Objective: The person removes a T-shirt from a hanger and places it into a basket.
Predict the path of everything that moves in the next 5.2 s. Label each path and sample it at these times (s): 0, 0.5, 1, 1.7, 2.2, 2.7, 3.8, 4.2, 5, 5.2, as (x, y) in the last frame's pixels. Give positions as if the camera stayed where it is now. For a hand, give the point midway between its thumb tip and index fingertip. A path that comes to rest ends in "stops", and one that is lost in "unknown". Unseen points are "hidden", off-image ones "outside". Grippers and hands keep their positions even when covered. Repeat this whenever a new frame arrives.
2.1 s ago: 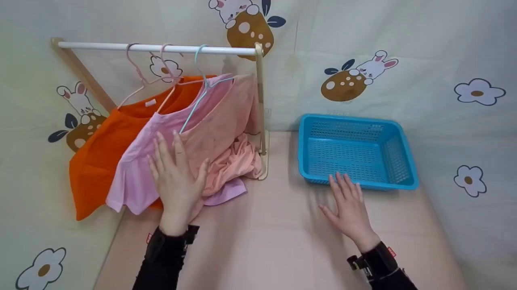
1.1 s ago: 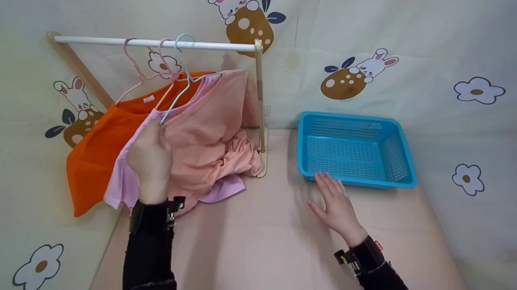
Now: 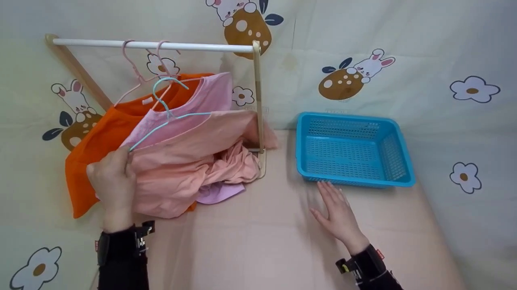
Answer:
peach T-shirt with green print: (190, 160) (192, 174) (217, 171) (237, 181) (240, 184) (241, 188) (253, 186) (245, 186) (269, 203) (272, 204)
light blue hanger: (171, 121) (195, 147) (230, 140) (263, 153) (264, 157) (264, 157) (245, 155) (237, 145) (214, 149) (207, 155)
left hand: (130, 150) (140, 161) (171, 151) (206, 162) (211, 166) (222, 166) (227, 162) (212, 152) (187, 154) (180, 161)
right hand: (312, 198) (312, 195) (313, 165) (298, 160) (304, 164) (301, 164) (324, 169) (308, 193) (341, 192) (353, 187)

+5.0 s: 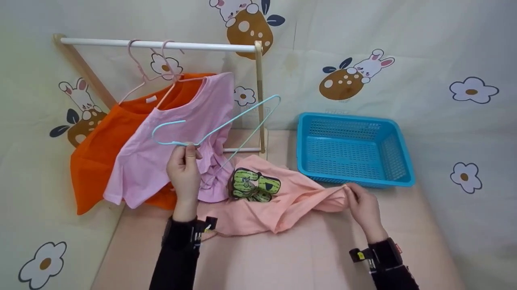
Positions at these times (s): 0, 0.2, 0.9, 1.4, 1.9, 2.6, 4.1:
peach T-shirt with green print: (271, 200) (274, 201) (279, 206) (276, 206) stops
light blue hanger: (217, 145) (210, 151) (190, 149) (199, 112) (217, 92) (231, 97) (231, 100)
left hand: (191, 150) (184, 157) (172, 149) (191, 98) (207, 80) (224, 86) (232, 140)
right hand: (342, 189) (354, 184) (337, 194) (319, 192) (295, 199) (279, 201) (266, 205)

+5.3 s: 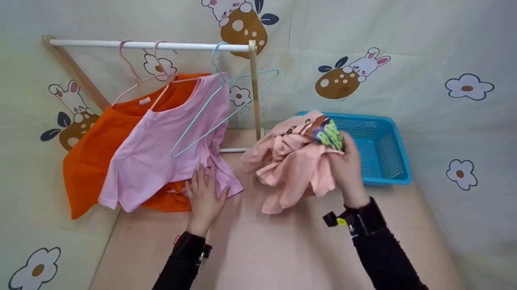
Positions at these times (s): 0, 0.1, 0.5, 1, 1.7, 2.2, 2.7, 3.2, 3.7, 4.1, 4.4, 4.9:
peach T-shirt with green print: (297, 157) (305, 152) (357, 124) (369, 145) (359, 146) (358, 146) (363, 148) stops
lilac-pink T-shirt: (168, 143) (168, 143) (168, 143) (168, 143) (168, 143) (168, 143) (168, 143) (172, 144) (182, 139) (184, 137) (192, 130) (203, 144)
pink hanger: (170, 83) (170, 83) (170, 83) (170, 83) (170, 83) (170, 83) (170, 83) (170, 83) (173, 79) (171, 79) (163, 76) (167, 115)
left hand: (218, 179) (217, 180) (198, 182) (179, 183) (175, 180) (156, 162) (148, 130) (146, 119) (145, 120) (146, 121) (141, 119) (150, 156)
right hand: (323, 139) (334, 130) (387, 105) (394, 131) (368, 152) (366, 152) (345, 167) (335, 178) (333, 178) (335, 179) stops

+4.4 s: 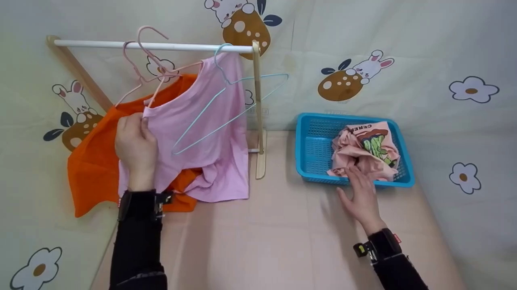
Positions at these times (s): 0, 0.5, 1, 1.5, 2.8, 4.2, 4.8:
lilac-pink T-shirt: (194, 131) (205, 146) (210, 166) (216, 174) (246, 193) stops
pink hanger: (166, 77) (169, 116) (187, 144) (200, 161) (257, 180) (255, 187) (248, 183)
left hand: (143, 119) (152, 157) (166, 181) (177, 194) (220, 197) (249, 188) (236, 181)
right hand: (339, 181) (338, 184) (337, 185) (335, 185) (283, 189) (283, 193) (306, 184)

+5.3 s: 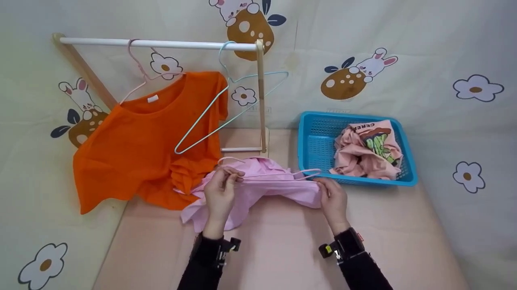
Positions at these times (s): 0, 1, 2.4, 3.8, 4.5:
pink hanger: (254, 176) (255, 153) (202, 134) (240, 99) (243, 100)
left hand: (234, 176) (226, 149) (177, 128) (237, 81) (234, 136)
right hand: (313, 184) (286, 212) (329, 191) (325, 192) (296, 194)

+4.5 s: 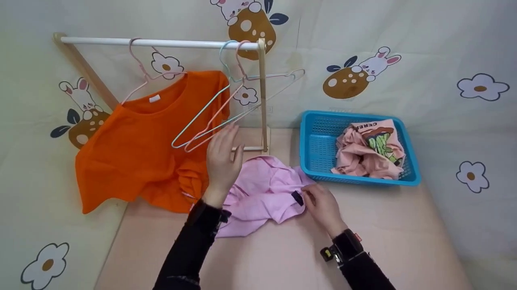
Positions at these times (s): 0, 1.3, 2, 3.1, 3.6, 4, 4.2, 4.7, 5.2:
lilac-pink T-shirt: (260, 195) (260, 191) (270, 188) (342, 144) (339, 150) stops
left hand: (236, 136) (227, 193) (213, 195) (199, 198) (183, 187) (165, 166) (155, 154) (127, 129) (114, 111)
right hand: (299, 194) (259, 210) (296, 182) (353, 140) (322, 162) (318, 168) (319, 171) (323, 174) (324, 181)

